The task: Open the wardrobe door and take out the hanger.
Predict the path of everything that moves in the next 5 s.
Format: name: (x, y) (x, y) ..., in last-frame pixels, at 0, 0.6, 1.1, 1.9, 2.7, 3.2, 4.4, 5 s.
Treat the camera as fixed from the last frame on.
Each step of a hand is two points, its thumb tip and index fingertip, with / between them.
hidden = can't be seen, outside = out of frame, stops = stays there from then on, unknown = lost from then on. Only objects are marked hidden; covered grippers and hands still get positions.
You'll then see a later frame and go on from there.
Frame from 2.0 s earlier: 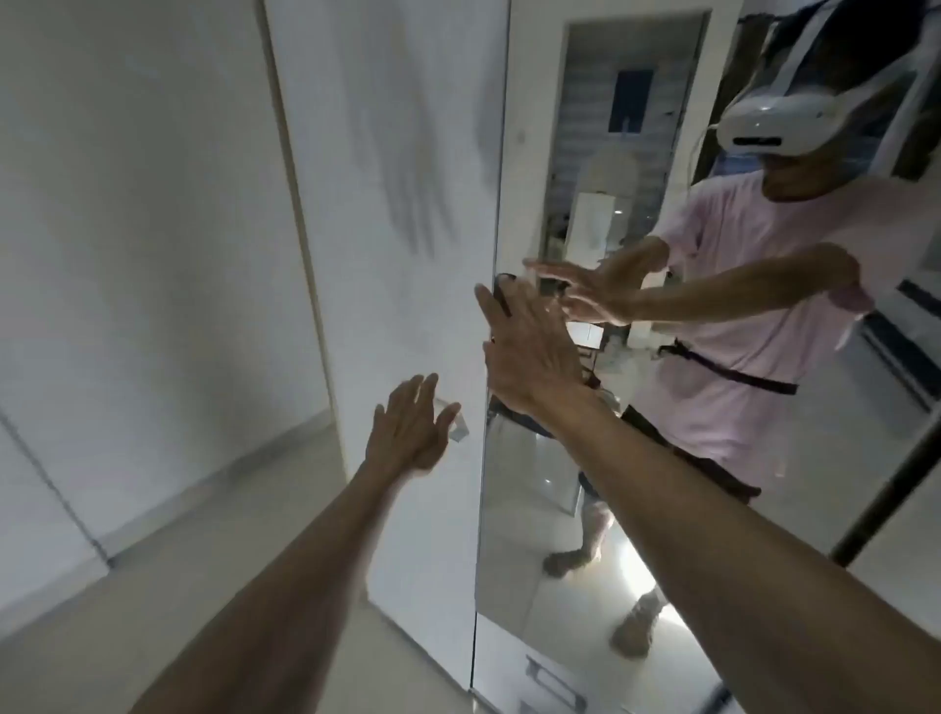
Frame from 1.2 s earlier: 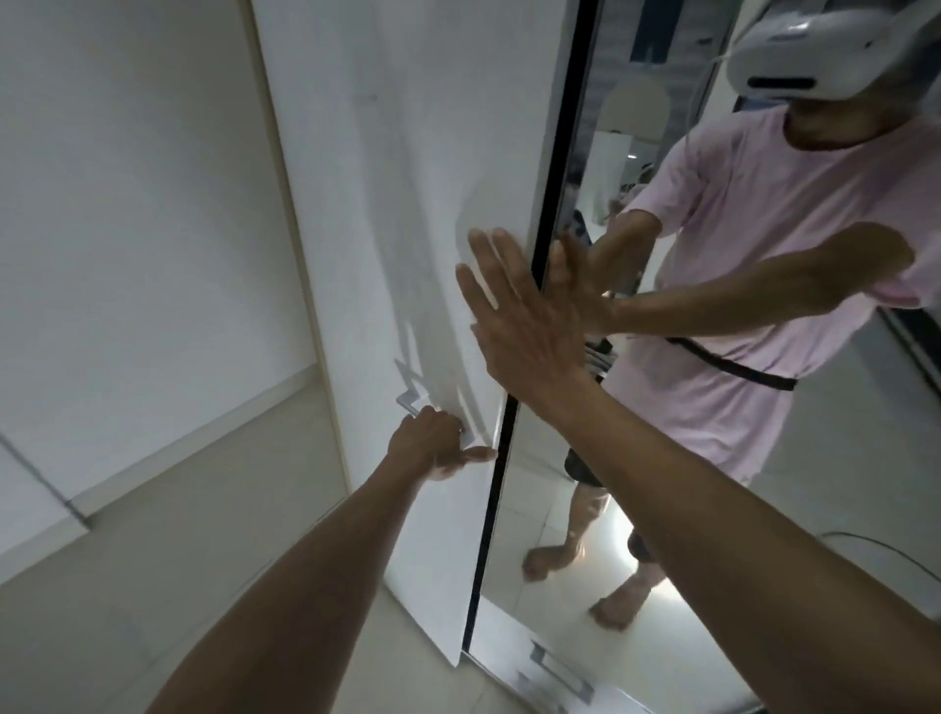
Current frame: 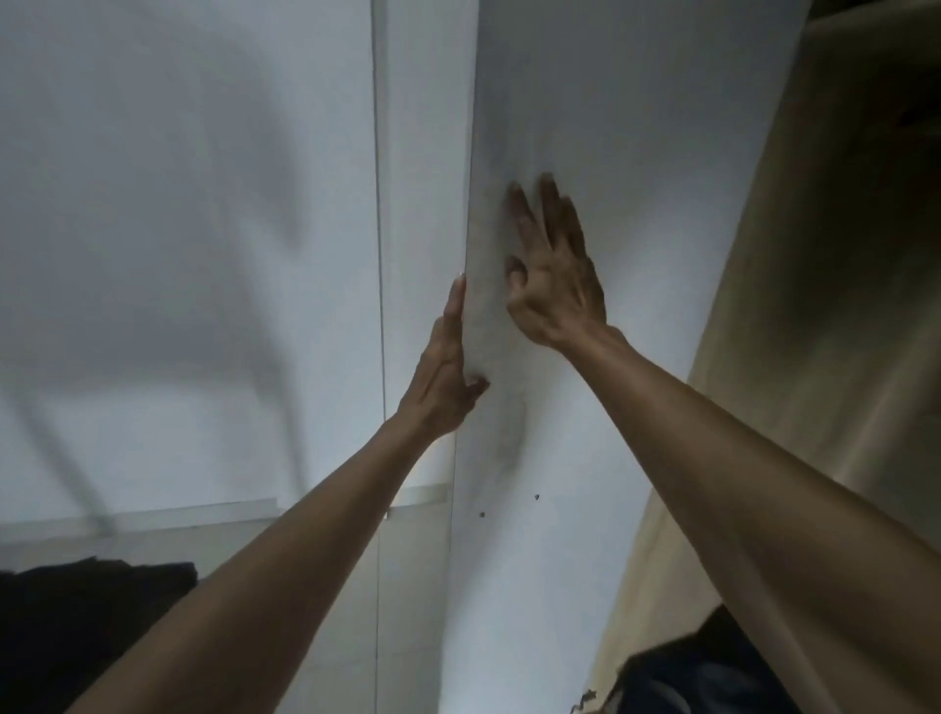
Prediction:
white wardrobe door: (595, 361) (579, 317) (560, 330) (740, 148) stops
left hand: (499, 370)/(456, 276) (454, 345)/(451, 248) (495, 332)/(467, 253) outside outside unknown
right hand: (517, 258)/(527, 180) (483, 242)/(493, 185) (561, 250)/(571, 195) outside outside unknown

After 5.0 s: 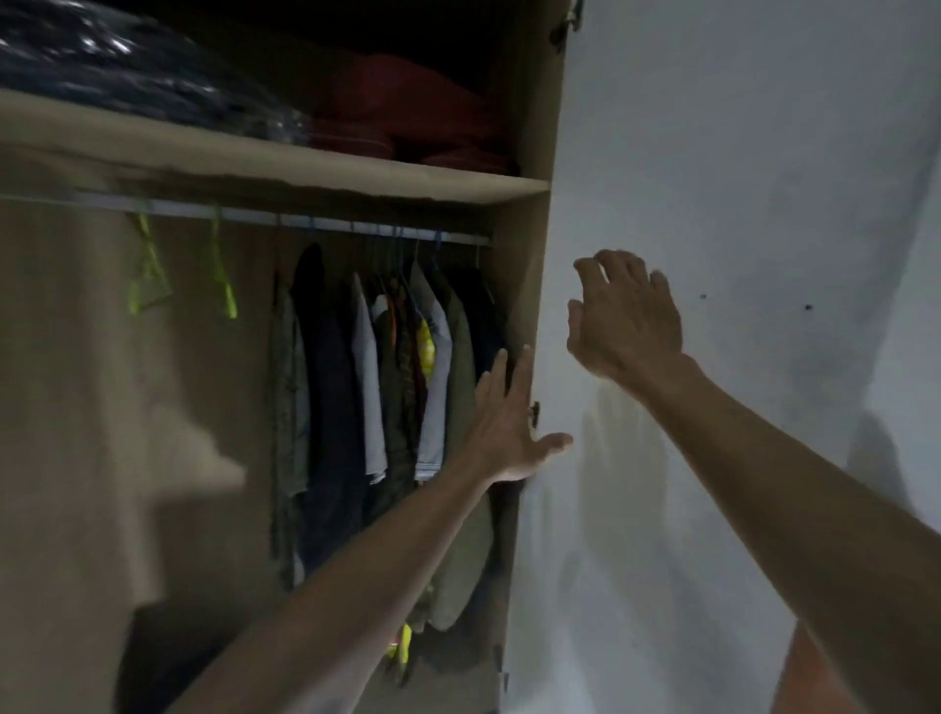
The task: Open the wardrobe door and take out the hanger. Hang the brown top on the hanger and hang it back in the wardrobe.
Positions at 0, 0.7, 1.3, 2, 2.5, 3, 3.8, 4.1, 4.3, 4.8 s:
green plastic hanger: (222, 277) (222, 277) (229, 280) (223, 276) (238, 272) (268, 309) outside hidden hidden hidden
left hand: (584, 433)/(528, 343) (199, 288)/(178, 258) (137, 209)/(114, 177) (150, 195)/(152, 181) (153, 200)/(157, 192) (142, 214)/(114, 209) outside unknown
right hand: (582, 308)/(589, 265) (249, 268)/(267, 254) (192, 237)/(215, 235) (210, 241)/(220, 236) (227, 234)/(234, 231) (255, 265)/(265, 276) outside unknown

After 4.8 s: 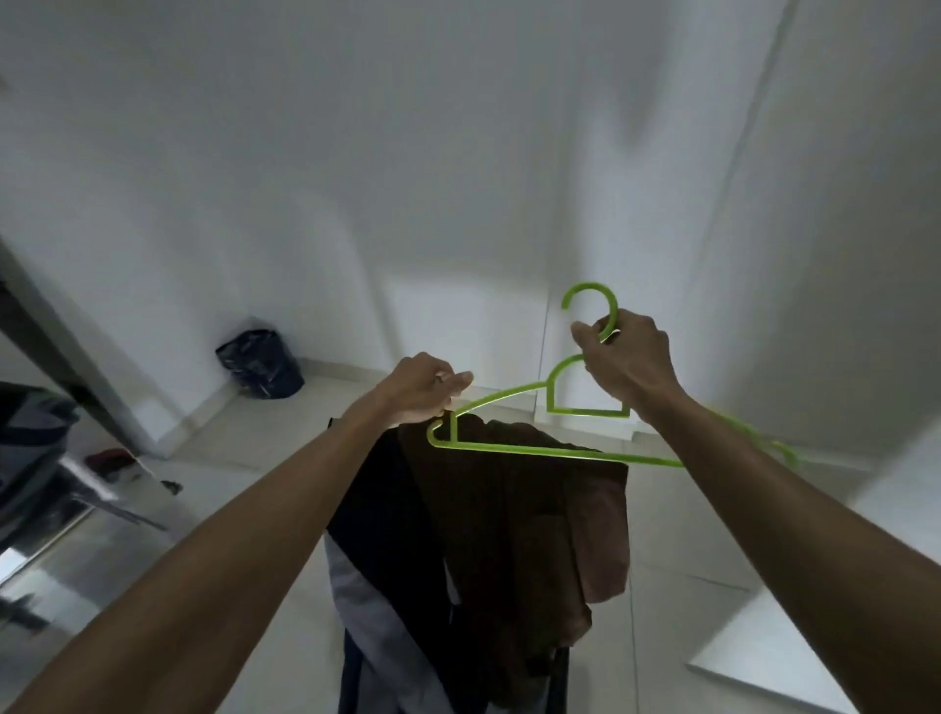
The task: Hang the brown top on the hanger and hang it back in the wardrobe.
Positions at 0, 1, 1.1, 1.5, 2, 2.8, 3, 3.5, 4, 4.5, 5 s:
green plastic hanger: (588, 409) (521, 449) (524, 444) (540, 435) (640, 486) (770, 590) (740, 578) (668, 634) (497, 424) (285, 370) (293, 271)
brown long-sleeved top: (515, 537) (515, 534) (512, 525) (504, 490) (501, 521) (561, 680) (554, 690) (390, 619) (188, 603) (175, 596) (170, 551)
left hand: (470, 374)/(455, 402) (450, 411)/(440, 413) (459, 390)/(450, 397) (464, 343)/(465, 381) (462, 350)/(466, 355) (437, 491)/(417, 514) (384, 487)/(365, 486) (381, 277)/(380, 298) (307, 273)/(298, 313) (279, 220)/(311, 268) (257, 165)/(280, 210)
right hand: (574, 318)/(585, 340) (498, 415)/(512, 411) (499, 409)/(514, 403) (528, 385)/(521, 379) (625, 401)/(630, 385) (743, 482)/(759, 463) (713, 468)/(728, 453) (572, 523)/(617, 493) (470, 300)/(520, 285) (267, 226)/(289, 223) (260, 268)/(278, 226)

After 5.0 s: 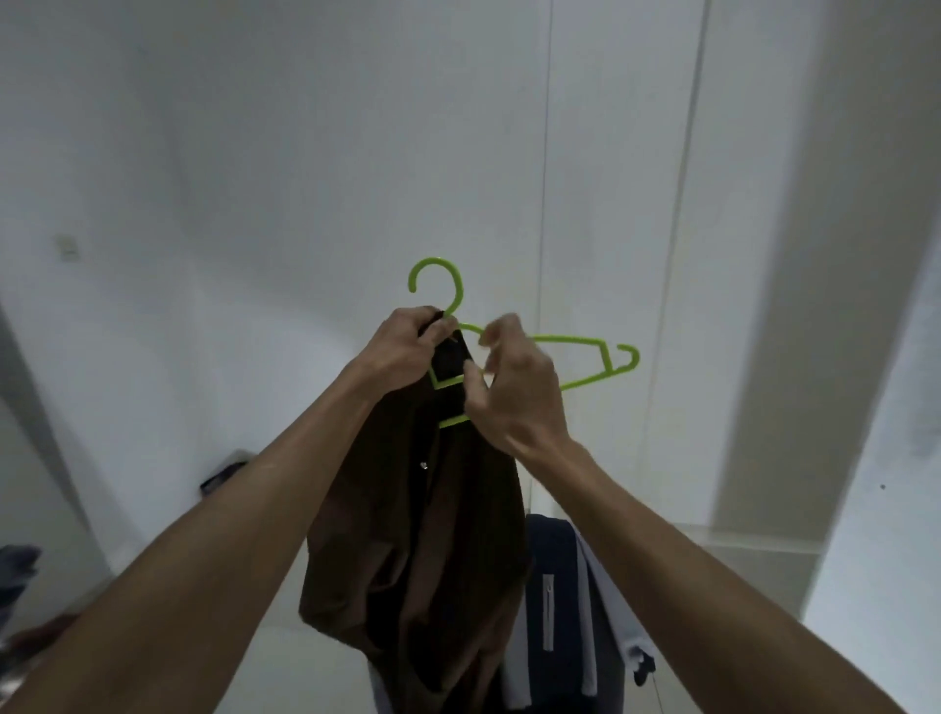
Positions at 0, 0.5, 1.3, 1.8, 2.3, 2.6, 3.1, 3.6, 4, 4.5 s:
green plastic hanger: (463, 371) (461, 366) (413, 396) (414, 375) (443, 365) (485, 333) (530, 327) (554, 338) (543, 367) (597, 319)
brown long-sleeved top: (419, 537) (438, 550) (451, 548) (416, 527) (440, 513) (494, 496) (535, 480) (536, 500) (522, 509) (566, 497)
left hand: (455, 316)/(456, 338) (441, 315)/(453, 339) (394, 373)/(401, 379) (403, 343)/(410, 347) (437, 324)/(451, 323) (440, 379)/(418, 335) (437, 272)/(410, 317) (489, 314)/(466, 336) (473, 333)/(451, 328) (430, 339)/(405, 341)
right hand: (472, 365)/(484, 344) (453, 442)/(470, 438) (573, 386)/(560, 385) (516, 339)/(522, 367) (509, 368)/(518, 375) (550, 325)/(555, 328) (603, 321)/(605, 327) (583, 252)/(601, 226) (537, 231)/(528, 261) (590, 162)/(579, 198)

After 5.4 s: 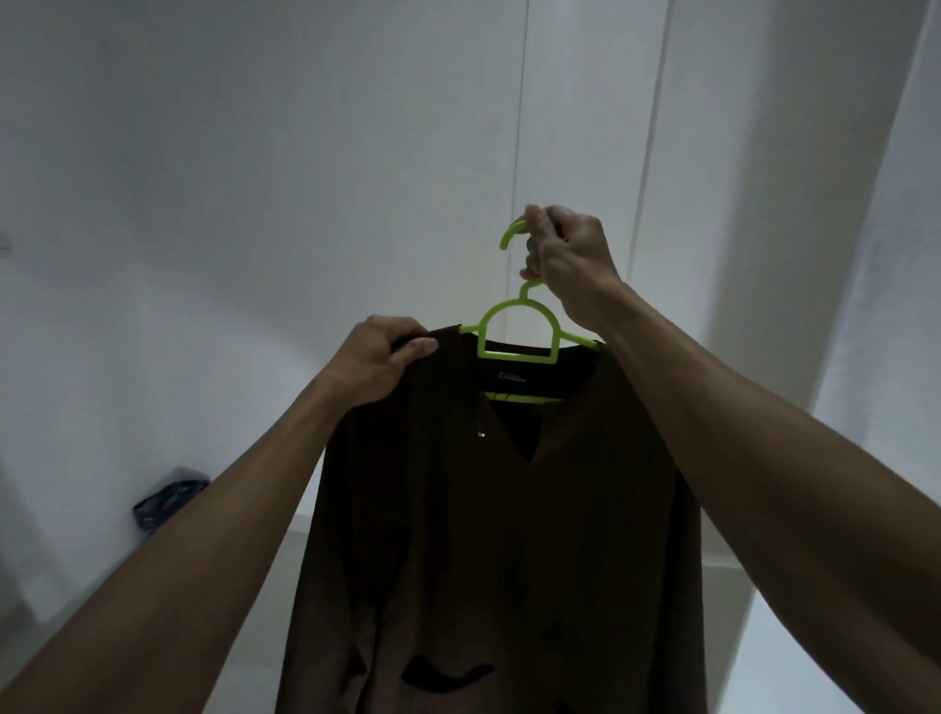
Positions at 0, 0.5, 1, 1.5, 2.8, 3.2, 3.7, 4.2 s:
green plastic hanger: (519, 342) (464, 320) (473, 305) (495, 304) (647, 324) (937, 371) outside outside
brown long-sleeved top: (507, 537) (438, 522) (471, 519) (475, 517) (596, 530) (816, 597) outside outside
left hand: (434, 340)/(434, 350) (382, 315)/(386, 318) (386, 302)/(392, 300) (408, 299)/(413, 298) (534, 315)/(536, 324) (790, 351)/(780, 365) outside outside
right hand: (528, 208)/(512, 230) (580, 343)/(571, 344) (610, 353)/(612, 348) (594, 323)/(587, 328) (743, 340)/(739, 353) outside outside outside

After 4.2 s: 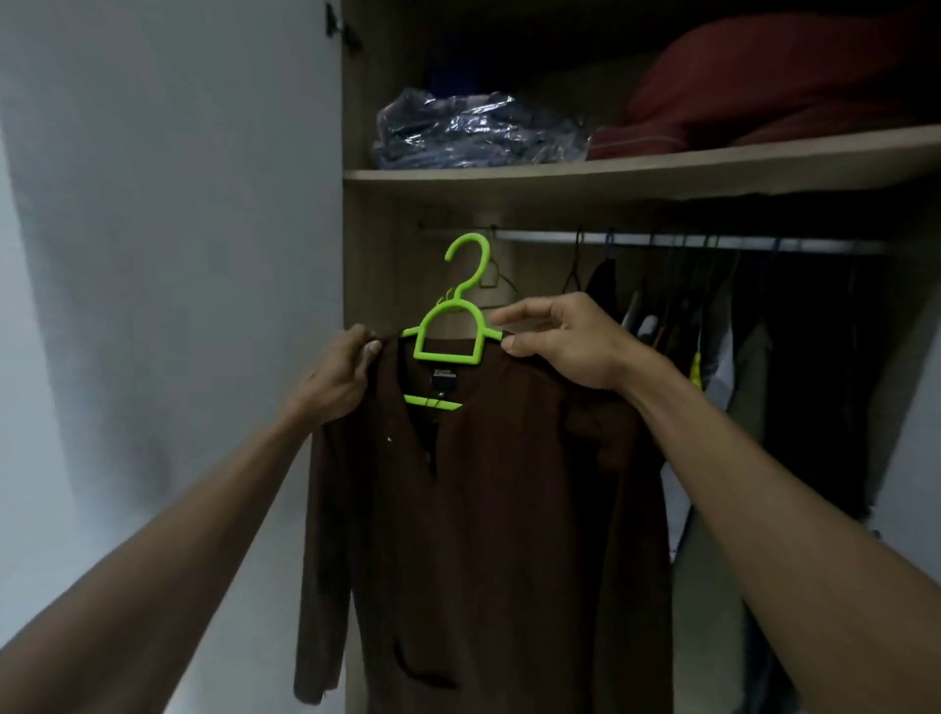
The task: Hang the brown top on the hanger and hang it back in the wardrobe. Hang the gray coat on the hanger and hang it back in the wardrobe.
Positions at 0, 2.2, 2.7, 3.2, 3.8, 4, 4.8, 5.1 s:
green plastic hanger: (450, 342) (502, 268) (502, 268) (502, 268) (502, 268) hidden hidden hidden
green plastic hanger: hidden (456, 286) (467, 282) (460, 273) (355, 360) (243, 424) hidden hidden
brown long-sleeved top: (493, 537) (510, 394) (510, 394) (510, 394) (510, 394) (510, 394) hidden hidden
left hand: (376, 343)/(377, 355) (474, 233)/(479, 219) unknown
right hand: (506, 346)/(490, 322) (445, 270)/(451, 273) (460, 273)/(469, 271) (459, 266)/(457, 272) (407, 362)/(398, 358) (269, 395)/(265, 403) unknown

